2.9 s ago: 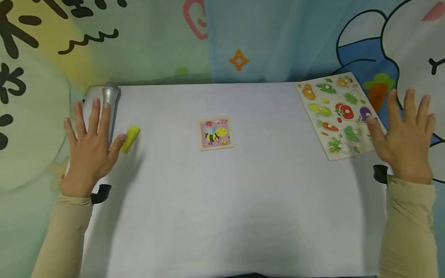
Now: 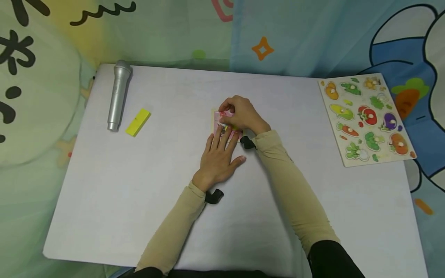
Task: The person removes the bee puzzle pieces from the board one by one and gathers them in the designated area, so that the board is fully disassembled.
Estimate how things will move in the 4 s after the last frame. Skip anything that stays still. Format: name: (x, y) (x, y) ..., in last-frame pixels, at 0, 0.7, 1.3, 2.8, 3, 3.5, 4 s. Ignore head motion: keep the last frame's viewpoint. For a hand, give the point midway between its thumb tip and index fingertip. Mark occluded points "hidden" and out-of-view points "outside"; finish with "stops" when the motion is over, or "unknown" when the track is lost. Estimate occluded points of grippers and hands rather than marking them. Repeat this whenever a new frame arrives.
pink corner puzzle piece: (218, 116) (219, 116) (219, 116) (220, 114) (228, 110) (255, 112) (263, 112)
right hand: (226, 117) (225, 117) (225, 117) (225, 113) (234, 109) (261, 108) (269, 111)

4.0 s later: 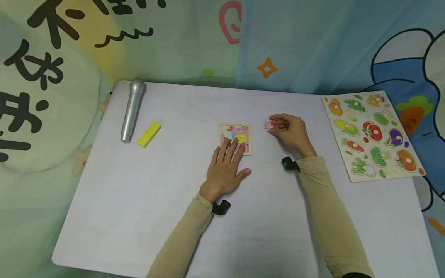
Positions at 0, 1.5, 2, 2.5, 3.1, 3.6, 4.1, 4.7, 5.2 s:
right hand: (274, 124) (273, 127) (273, 127) (273, 127) (272, 125) (254, 125) (244, 130) stops

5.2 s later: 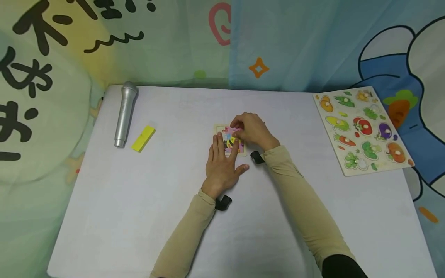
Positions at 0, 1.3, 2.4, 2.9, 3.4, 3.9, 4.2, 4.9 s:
pink and red edge puzzle piece: (229, 130) (231, 130) (230, 130) (237, 123) (257, 117) (276, 121) (278, 124) (275, 124)
right hand: (237, 132) (237, 131) (237, 130) (244, 122) (264, 118) (283, 119) (285, 124) (282, 126)

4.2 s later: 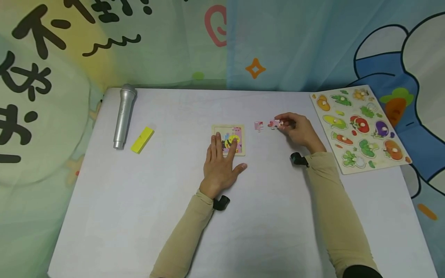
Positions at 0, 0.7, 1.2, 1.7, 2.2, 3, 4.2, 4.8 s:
right hand: (282, 123) (279, 125) (279, 125) (280, 123) (257, 128) (244, 133) stops

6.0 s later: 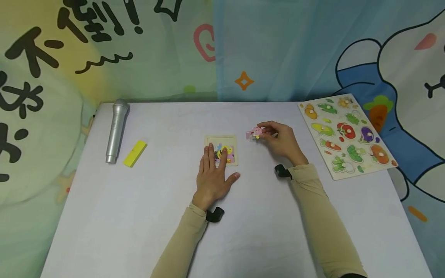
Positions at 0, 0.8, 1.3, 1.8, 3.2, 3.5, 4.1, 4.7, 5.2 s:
pink and yellow corner puzzle piece: (257, 133) (277, 135) stops
left hand: (237, 160) (237, 161) (237, 161) (237, 161) (249, 172) (248, 174) unknown
right hand: (263, 131) (283, 133) (284, 132) (284, 131) (284, 132) (284, 132) (283, 129) (238, 130) (217, 142)

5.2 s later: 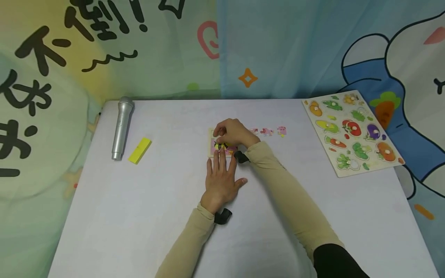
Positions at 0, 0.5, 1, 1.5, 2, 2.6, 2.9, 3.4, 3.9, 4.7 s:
pink bee-tail puzzle piece: (216, 142) (217, 142) (216, 141) (226, 132) (250, 135) (257, 142) stops
left hand: (246, 166) (245, 167) (245, 166) (246, 164) (243, 161) (242, 160) stops
right hand: (221, 139) (221, 141) (221, 139) (232, 130) (254, 133) (260, 141) (261, 143) (262, 143) (263, 143) (257, 133)

